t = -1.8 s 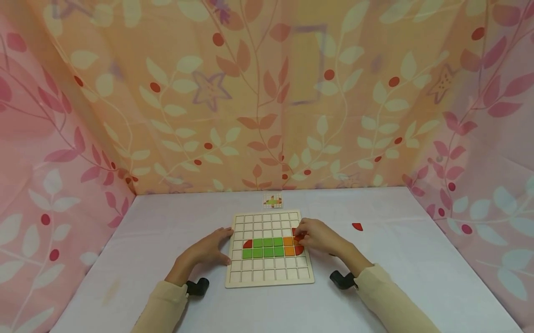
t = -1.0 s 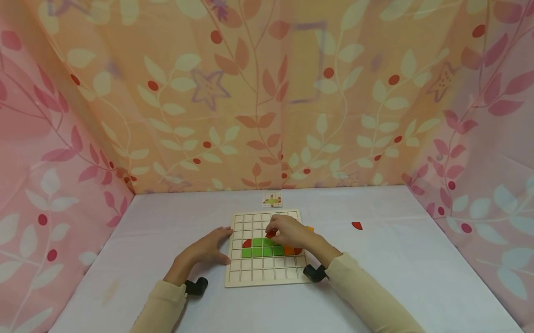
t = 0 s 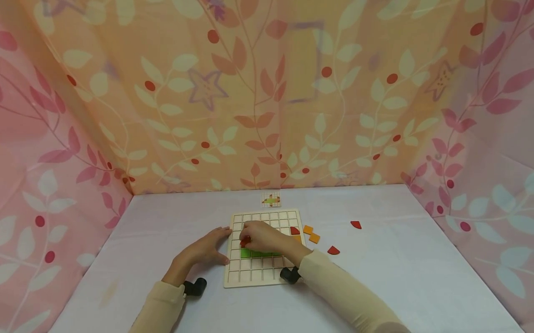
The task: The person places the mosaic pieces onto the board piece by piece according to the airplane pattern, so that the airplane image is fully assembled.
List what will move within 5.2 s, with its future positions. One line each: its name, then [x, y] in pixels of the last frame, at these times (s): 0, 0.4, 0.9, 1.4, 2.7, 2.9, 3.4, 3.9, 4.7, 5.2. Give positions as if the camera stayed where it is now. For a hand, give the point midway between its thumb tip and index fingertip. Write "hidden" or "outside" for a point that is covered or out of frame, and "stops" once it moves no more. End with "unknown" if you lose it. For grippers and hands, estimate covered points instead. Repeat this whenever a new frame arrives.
red quarter-circle mosaic piece: [245, 240] [238, 246] [234, 251] stops
right hand: [241, 246] [234, 252] [233, 257] [233, 259] [244, 251] [255, 246] [283, 241] [299, 237] [311, 240] [311, 239]

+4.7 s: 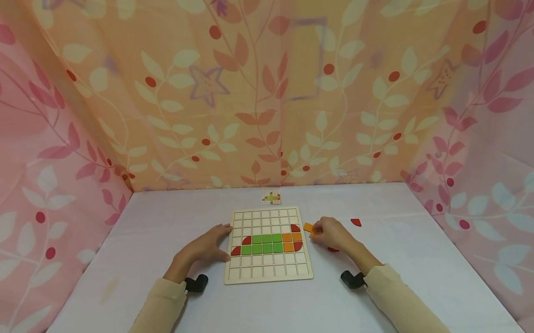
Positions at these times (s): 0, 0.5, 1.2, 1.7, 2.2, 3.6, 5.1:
orange square mosaic piece: [314, 234] [314, 233] [317, 231] [316, 229] [313, 226] [277, 223] [266, 230]
right hand: [311, 237] [311, 237] [314, 234] [313, 232] [310, 228] [273, 226] [262, 232]

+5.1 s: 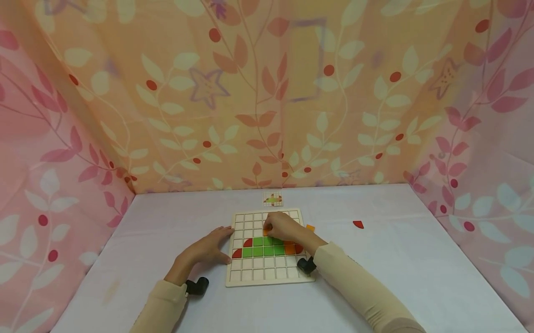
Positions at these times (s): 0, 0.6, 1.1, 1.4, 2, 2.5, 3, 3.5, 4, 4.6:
right hand: [263, 234] [270, 225] [291, 208] [305, 212] [334, 214] [352, 223] [360, 228] [358, 230] stops

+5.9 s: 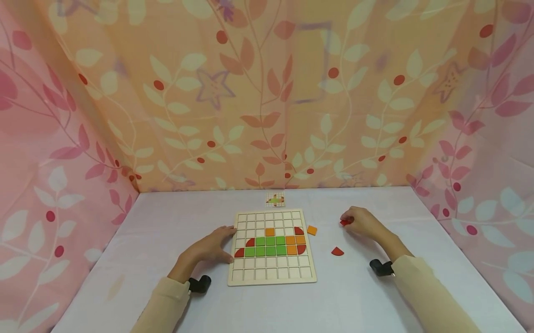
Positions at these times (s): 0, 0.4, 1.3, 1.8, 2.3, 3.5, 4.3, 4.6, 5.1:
red quarter-circle mosaic piece: [345, 221] [333, 218] [308, 212] [296, 210] [286, 212] [269, 223] stops
right hand: [343, 226] [330, 221] [304, 215] [293, 215] [282, 216] [267, 226] [268, 217] [278, 215] [299, 219]

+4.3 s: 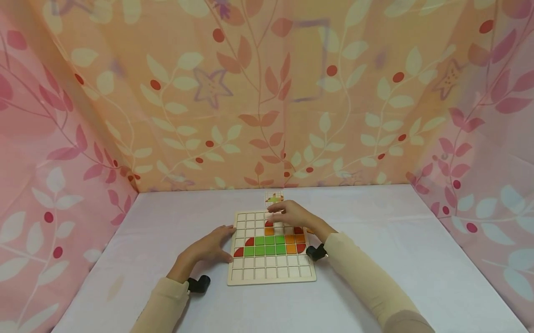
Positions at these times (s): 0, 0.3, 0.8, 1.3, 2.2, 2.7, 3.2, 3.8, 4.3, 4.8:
orange square mosaic piece: [311, 229] [311, 229] [311, 229] [311, 229] [313, 229] [313, 227] [310, 225] [302, 229] [290, 237] [278, 246]
right hand: [267, 216] [278, 214] [298, 218] [307, 226] [309, 231] [310, 228] [307, 227] [300, 230] [286, 238] [273, 248]

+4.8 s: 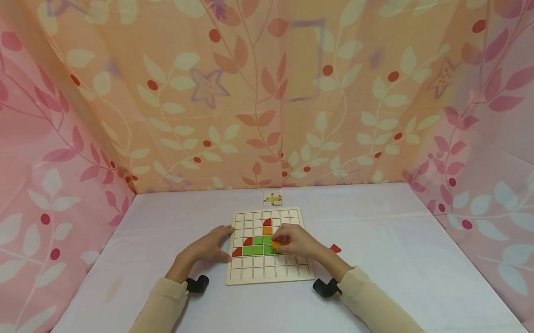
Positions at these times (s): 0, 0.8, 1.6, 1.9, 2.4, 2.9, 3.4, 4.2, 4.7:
orange square mosaic piece: [276, 245] [268, 259] stops
right hand: [271, 247] [263, 263] [263, 263] [266, 259] [276, 250] [290, 244] [310, 243] [326, 251] [330, 255]

